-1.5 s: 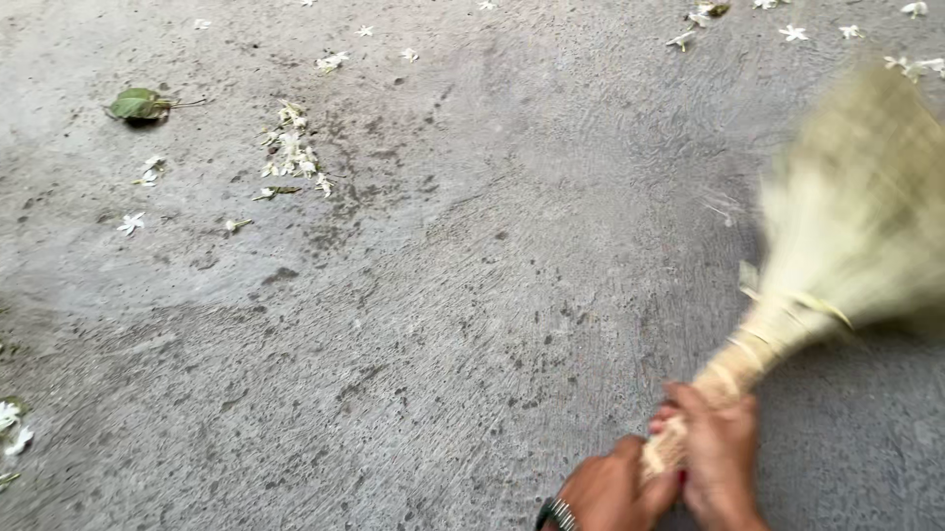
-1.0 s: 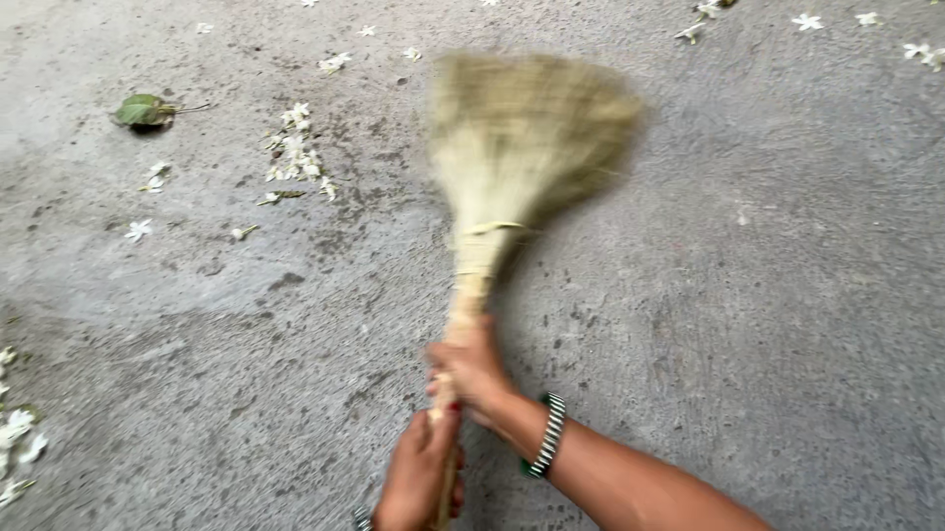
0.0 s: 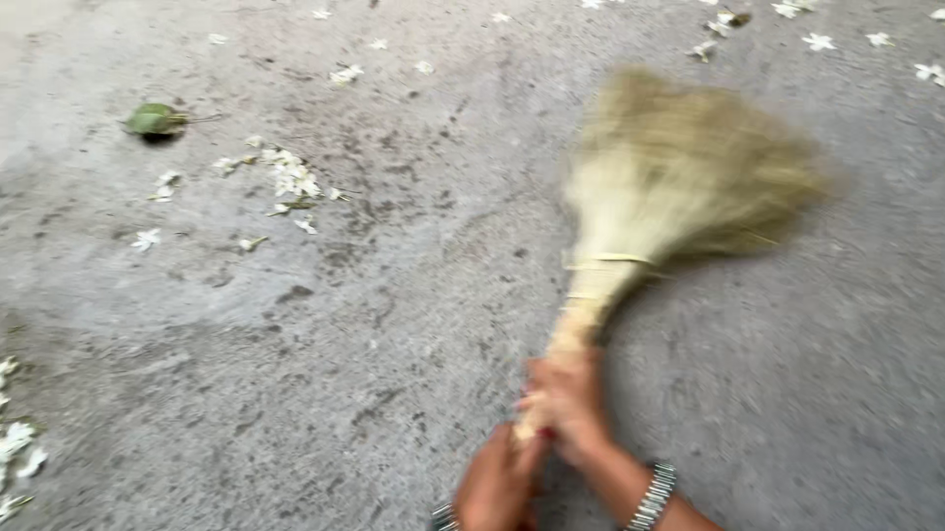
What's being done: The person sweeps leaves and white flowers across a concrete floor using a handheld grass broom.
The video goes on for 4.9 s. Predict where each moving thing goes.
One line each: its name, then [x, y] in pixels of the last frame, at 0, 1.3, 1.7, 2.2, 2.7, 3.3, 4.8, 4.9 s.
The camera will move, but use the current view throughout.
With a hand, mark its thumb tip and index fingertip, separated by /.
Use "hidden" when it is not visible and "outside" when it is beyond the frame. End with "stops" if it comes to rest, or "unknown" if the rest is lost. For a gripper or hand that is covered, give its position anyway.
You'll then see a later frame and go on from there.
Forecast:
grass hand broom: [605, 273] [243, 262] [423, 271] [226, 233] [302, 292] [291, 312] hidden hidden
left hand: [545, 429]/[526, 435] [247, 396]/[266, 414] [400, 421]/[392, 415] [329, 435]/[323, 408] [437, 379]/[434, 379] [452, 359]/[431, 359] outside outside
right hand: [530, 364]/[541, 364] [269, 346]/[298, 312] [381, 373]/[386, 385] [319, 445]/[318, 439] [444, 410]/[441, 406] [445, 404]/[447, 371] outside outside

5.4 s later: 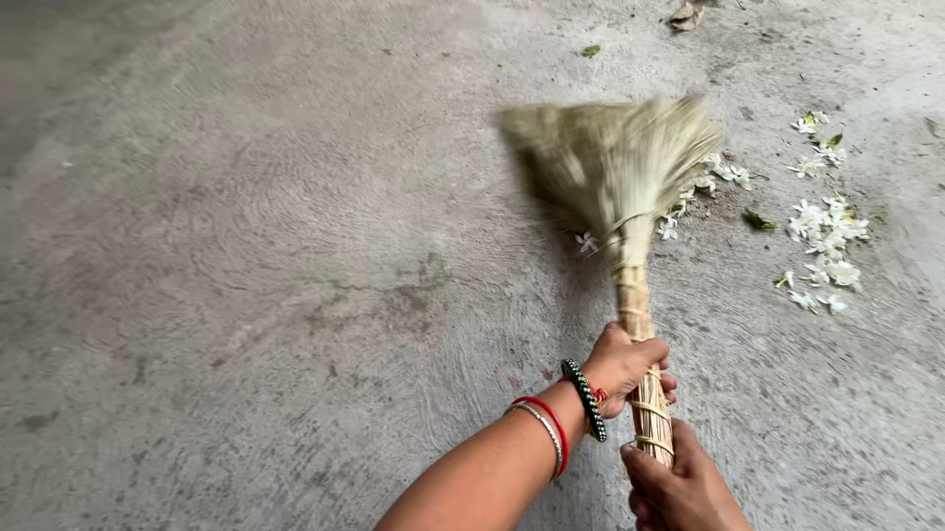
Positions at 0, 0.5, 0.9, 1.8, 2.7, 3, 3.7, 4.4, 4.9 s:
grass hand broom: [631, 240] [278, 298] [533, 235] [503, 238] [196, 260] [456, 210] [356, 260] [583, 245] [771, 144]
left hand: [663, 349]/[652, 344] [373, 357]/[370, 372] [584, 325]/[570, 320] [558, 322]/[546, 323] [294, 302]/[289, 307] [504, 289]/[495, 285] [440, 330]/[432, 335] [709, 314]/[694, 329] [817, 235]/[795, 237]
right hand: [623, 447]/[643, 430] [401, 477]/[406, 452] [558, 405]/[560, 404] [542, 418]/[546, 412] [305, 394]/[314, 376] [480, 373]/[489, 367] [459, 429]/[461, 409] [792, 403]/[774, 406] [867, 317]/[870, 331]

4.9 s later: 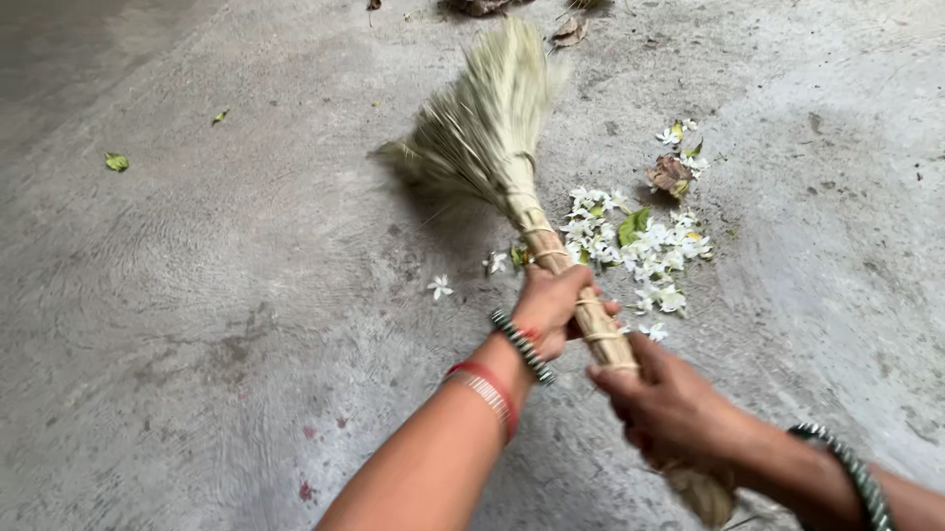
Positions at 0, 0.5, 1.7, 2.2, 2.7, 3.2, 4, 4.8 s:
grass hand broom: [514, 189] [405, 345] [770, 274] [478, 333] [771, 218] [386, 302] [632, 184] [646, 229]
left hand: [589, 274]/[581, 275] [514, 407]/[497, 405] [866, 439]/[808, 396] [602, 434]/[553, 425] [801, 350]/[752, 315] [490, 356]/[460, 355] [664, 329]/[626, 294] [682, 343]/[636, 312]
right hand: [587, 370]/[609, 381] [562, 501]/[556, 479] [832, 530]/[846, 515] [627, 491]/[599, 480] [778, 433]/[792, 390] [533, 457]/[503, 390] [632, 427]/[656, 363] [649, 437]/[655, 412]

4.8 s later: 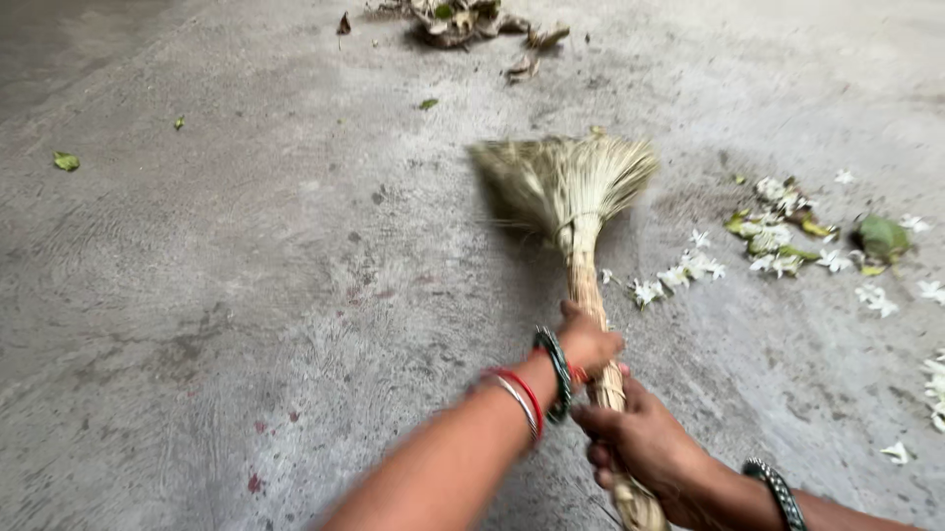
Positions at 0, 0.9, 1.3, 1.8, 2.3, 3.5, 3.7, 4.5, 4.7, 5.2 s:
grass hand broom: [579, 236] [291, 273] [313, 216] outside [313, 229] [196, 236] outside outside outside [181, 241]
left hand: [613, 339]/[575, 313] [381, 359]/[371, 346] [344, 338]/[336, 300] [100, 348]/[81, 348] [368, 321]/[348, 290] [224, 353]/[208, 304] [18, 390]/outside [48, 404]/[23, 365] outside [234, 316]/[194, 294]
right hand: [572, 408]/[580, 389] [309, 440]/[324, 434] [282, 421]/[321, 387] [13, 408]/[25, 402] [267, 375]/[280, 367] [199, 434]/[231, 396] outside/[1, 466] [13, 507]/[60, 454] outside [218, 383]/[233, 376]

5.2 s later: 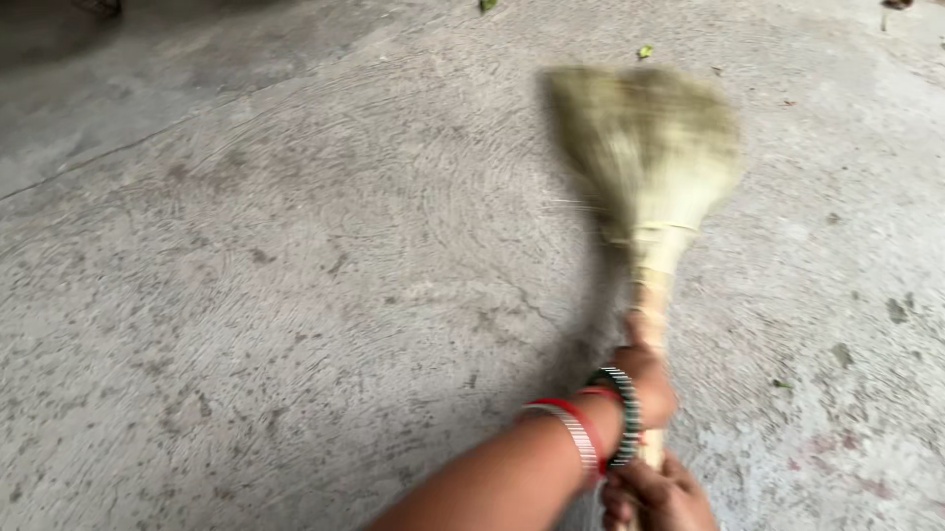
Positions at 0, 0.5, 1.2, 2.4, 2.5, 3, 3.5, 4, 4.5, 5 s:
grass hand broom: [659, 246] [443, 204] [841, 157] outside outside outside outside [771, 79] outside [679, 43]
left hand: [656, 367]/[617, 302] [542, 306]/[515, 286] [846, 289]/[798, 252] outside outside outside [561, 77]/[524, 54] [760, 201]/[732, 147] [684, 139]/[667, 78] [672, 151]/[649, 133]
right hand: [619, 450]/[621, 438] [556, 407]/[555, 394] [870, 384]/[865, 381] outside outside outside [549, 90]/[551, 94] [724, 208]/[715, 207] [639, 173]/[647, 165] [658, 148]/[654, 151]

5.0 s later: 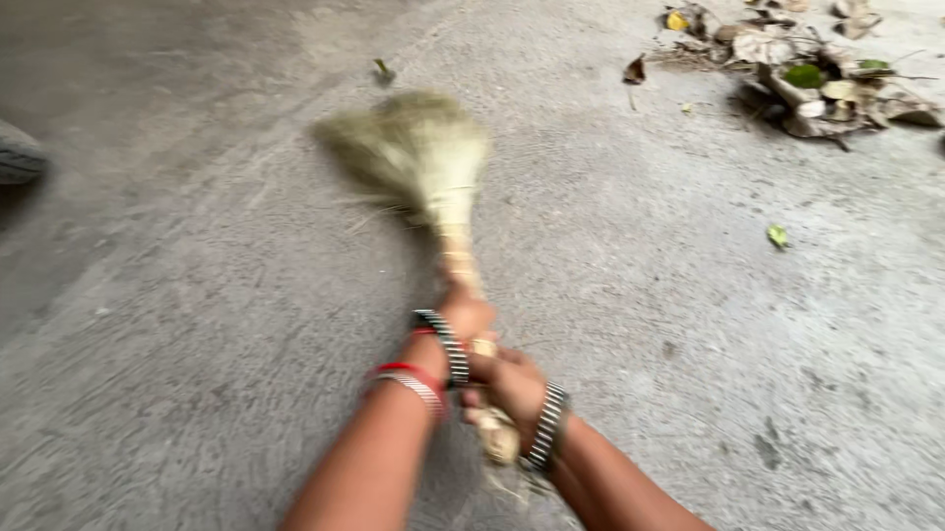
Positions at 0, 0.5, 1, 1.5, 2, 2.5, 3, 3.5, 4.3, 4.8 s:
grass hand broom: [449, 211] [775, 225] [621, 274] outside [704, 323] outside [926, 388] outside outside outside
left hand: [493, 308]/[466, 284] [748, 395]/[709, 300] [669, 412]/[607, 353] outside [775, 456]/[673, 385] outside outside/[849, 449] outside outside outside
right hand: [462, 358]/[461, 360] [674, 460]/[688, 427] [659, 487]/[656, 475] outside outside/[786, 513] outside outside outside outside outside

